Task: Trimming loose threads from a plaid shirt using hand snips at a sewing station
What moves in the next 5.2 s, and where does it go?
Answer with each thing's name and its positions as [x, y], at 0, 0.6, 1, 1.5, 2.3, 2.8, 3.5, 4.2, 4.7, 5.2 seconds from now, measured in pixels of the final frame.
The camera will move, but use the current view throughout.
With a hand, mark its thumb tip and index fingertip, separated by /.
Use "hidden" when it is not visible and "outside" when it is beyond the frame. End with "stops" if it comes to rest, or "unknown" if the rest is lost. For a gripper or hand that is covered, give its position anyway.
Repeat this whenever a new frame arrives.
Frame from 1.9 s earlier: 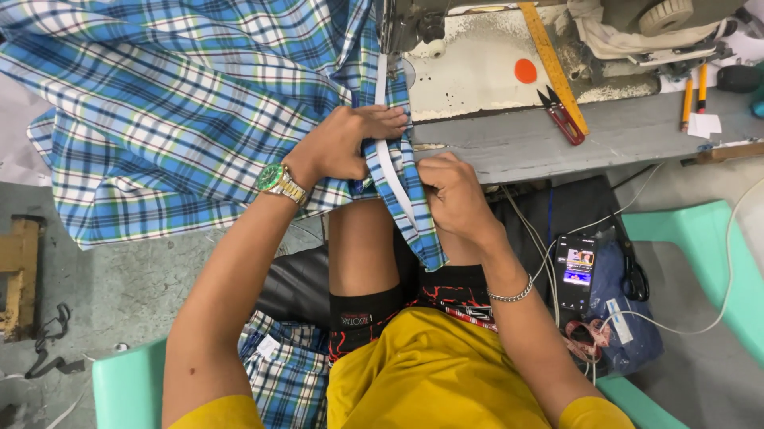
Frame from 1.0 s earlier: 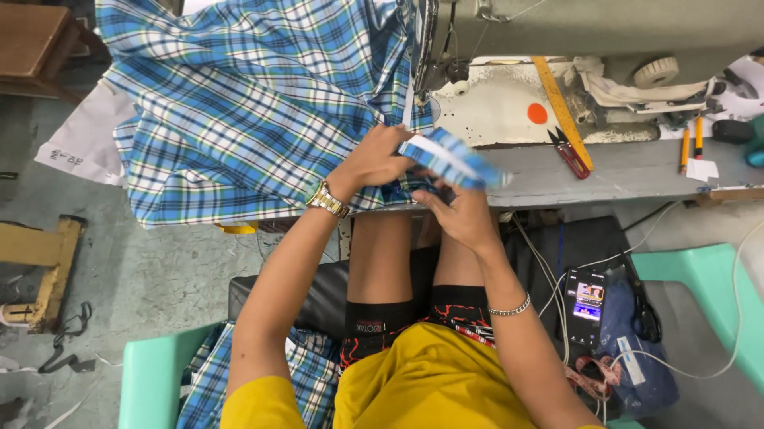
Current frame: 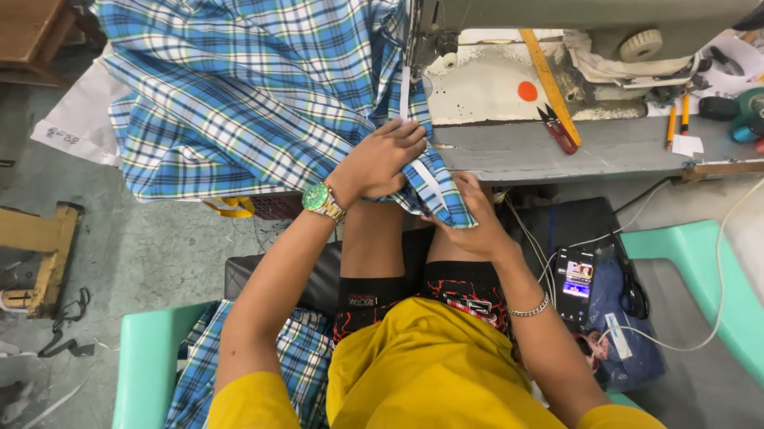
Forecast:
left hand: [403, 171]/[428, 140] [397, 144]/[408, 136] [387, 169]/[419, 143] [392, 157]/[421, 140] [395, 164]/[423, 139] [390, 170]/[426, 142] [396, 137]/[393, 146] [386, 158]/[387, 123] [350, 205]/[346, 202] [296, 178]/[307, 172]
right hand: [423, 219]/[432, 201] [406, 196]/[406, 196] [419, 205]/[424, 209] [422, 184]/[426, 193] [432, 181]/[434, 192] [433, 179]/[433, 190] [411, 179]/[412, 177] [427, 182]/[429, 190] [427, 199]/[431, 213] [436, 193]/[439, 212]

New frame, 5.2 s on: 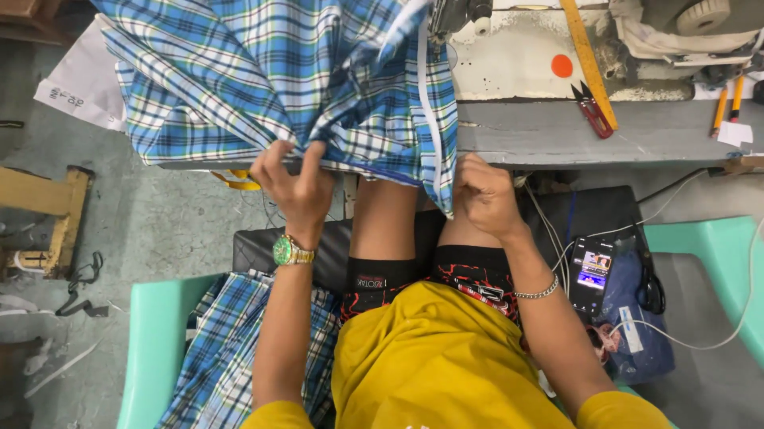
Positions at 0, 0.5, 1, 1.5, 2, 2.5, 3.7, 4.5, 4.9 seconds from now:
blue plaid garment: [286, 77] [296, 69] [274, 65] [285, 65] [219, 90] [227, 96] [267, 73] [264, 56] [256, 70]
left hand: [308, 156]/[320, 150] [274, 137]/[229, 115] [172, 104]/[149, 96] [135, 4]/[129, 10] outside [51, 121]/[78, 124] [239, 68]/[238, 54] [364, 72]/[366, 76] [366, 86]/[357, 94]
right hand: [456, 178]/[458, 199] [456, 177]/[466, 196] [462, 177]/[457, 185] [460, 184]/[456, 167] [457, 174]/[450, 171] [479, 174]/[476, 184] [429, 190]/[418, 193] [585, 107]/[593, 100] [583, 104]/[593, 103]

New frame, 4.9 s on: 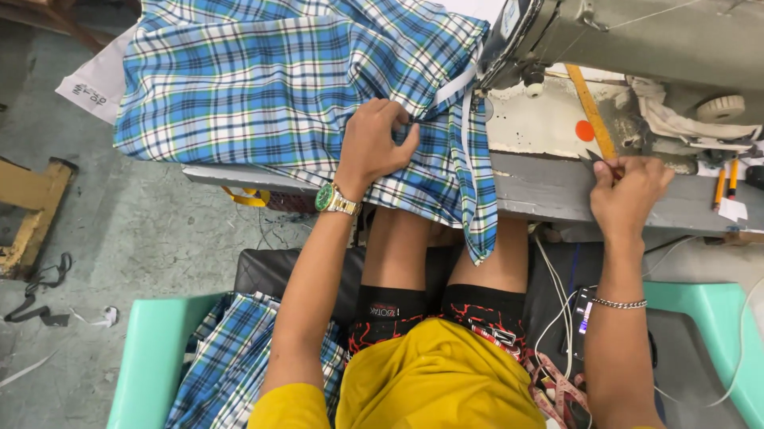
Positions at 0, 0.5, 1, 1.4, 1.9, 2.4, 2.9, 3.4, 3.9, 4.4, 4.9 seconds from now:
blue plaid garment: [310, 95] [315, 81] [314, 72] [305, 69] [312, 74] [313, 73] [362, 72] [330, 72] [311, 80] [314, 83] [376, 117]
red thread snips: [609, 168] [515, 148] [418, 112] [421, 142] [428, 157] [437, 107] [403, 116] [403, 121] [412, 121] [414, 121] [563, 177]
left hand: [416, 125]/[405, 131] [415, 121]/[405, 128] [398, 115]/[400, 116] [410, 113]/[418, 94] [411, 113]/[412, 111] [392, 94]/[389, 107] [385, 92]/[377, 106] [372, 99]/[370, 108] [374, 92]/[375, 103] [387, 97]/[391, 109] unknown
right hand: [601, 165]/[610, 164] [493, 147]/[499, 142] [412, 110]/[405, 104] [412, 137]/[419, 142] [403, 163]/[401, 141] [458, 72]/[426, 96] [417, 107]/[403, 141] [418, 109]/[408, 134] [418, 102]/[410, 132] [415, 111]/[416, 128] [568, 174]/[571, 166]

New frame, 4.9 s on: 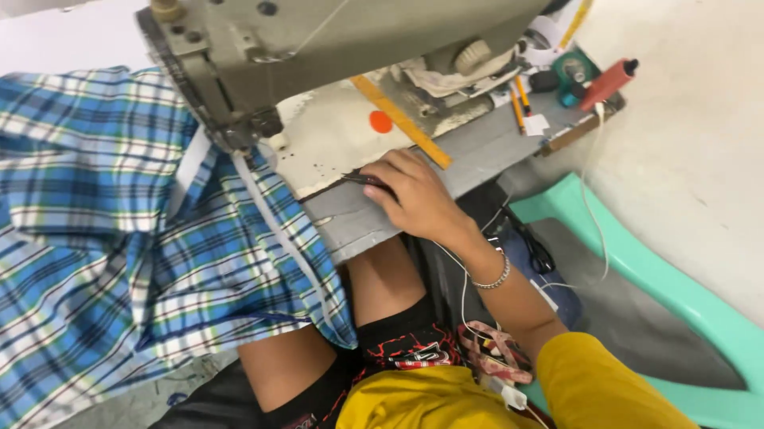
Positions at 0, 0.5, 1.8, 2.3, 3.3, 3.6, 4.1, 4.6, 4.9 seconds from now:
blue plaid garment: [119, 238] [119, 238] [4, 264] outside outside outside outside [32, 283] [28, 286]
red thread snips: [372, 181] [403, 173] stops
right hand: [368, 186]/[369, 172] [594, 84]/[624, 79] [578, 139]/[576, 138] [341, 296]/[309, 289] [332, 310]/[303, 301] [310, 320]/[293, 322] [317, 310]/[296, 313] [315, 332]/[310, 322] [316, 339]/[310, 323]

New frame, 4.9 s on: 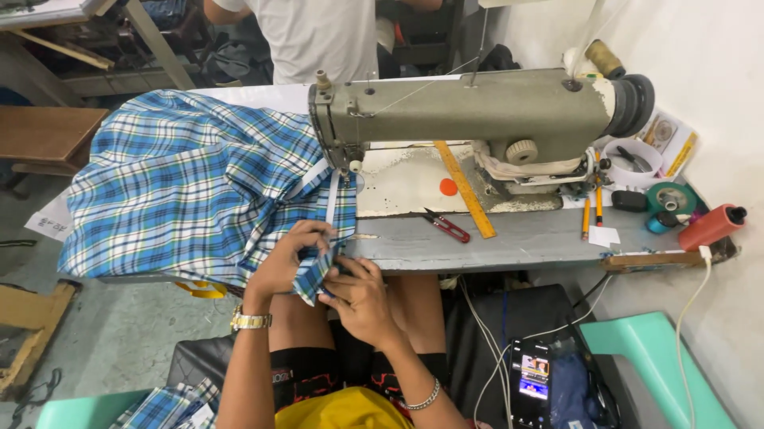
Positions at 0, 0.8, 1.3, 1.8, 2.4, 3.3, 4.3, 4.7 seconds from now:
blue plaid garment: [209, 191] [192, 183] [179, 193] [177, 194] [175, 193] [186, 194] [184, 202] [185, 196]
left hand: [337, 268]/[323, 259] [314, 258]/[328, 232] [304, 245]/[315, 238] [304, 247]/[317, 230] [307, 234]/[310, 245] [312, 251]/[328, 231] [301, 251]/[332, 230] [305, 256]/[334, 229]
right hand: [315, 298]/[319, 289] [333, 293]/[334, 295] [310, 297]/[307, 288] [309, 299]/[307, 289] [311, 299]/[308, 288] [315, 293]/[320, 286] [322, 287]/[329, 285] [319, 286]/[330, 286]

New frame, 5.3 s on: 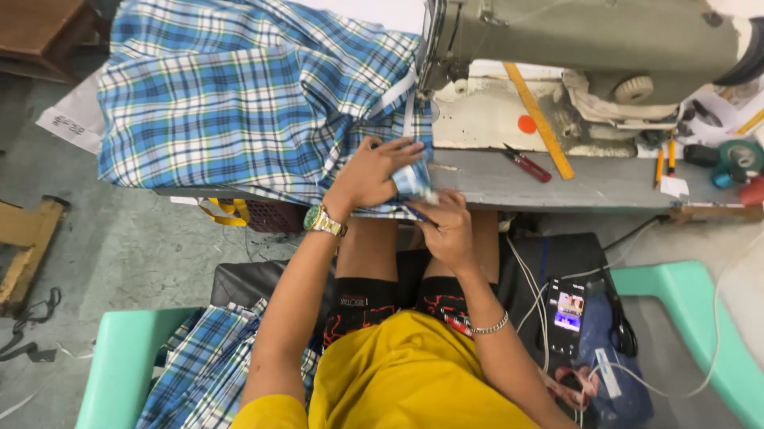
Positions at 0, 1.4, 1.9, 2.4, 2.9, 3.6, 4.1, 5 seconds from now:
left hand: [390, 184]/[420, 158] [386, 182]/[415, 161] [395, 178]/[426, 146] [396, 173]/[428, 148] [383, 178]/[421, 146] [385, 177]/[421, 142] [385, 178]/[421, 145] [399, 174]/[425, 152]
right hand: [410, 214]/[409, 208] [420, 212]/[421, 209] [428, 212]/[426, 208] [411, 212]/[423, 206] [411, 212]/[411, 201] [411, 213]/[412, 203] [411, 213]/[411, 204] [424, 212]/[424, 214]

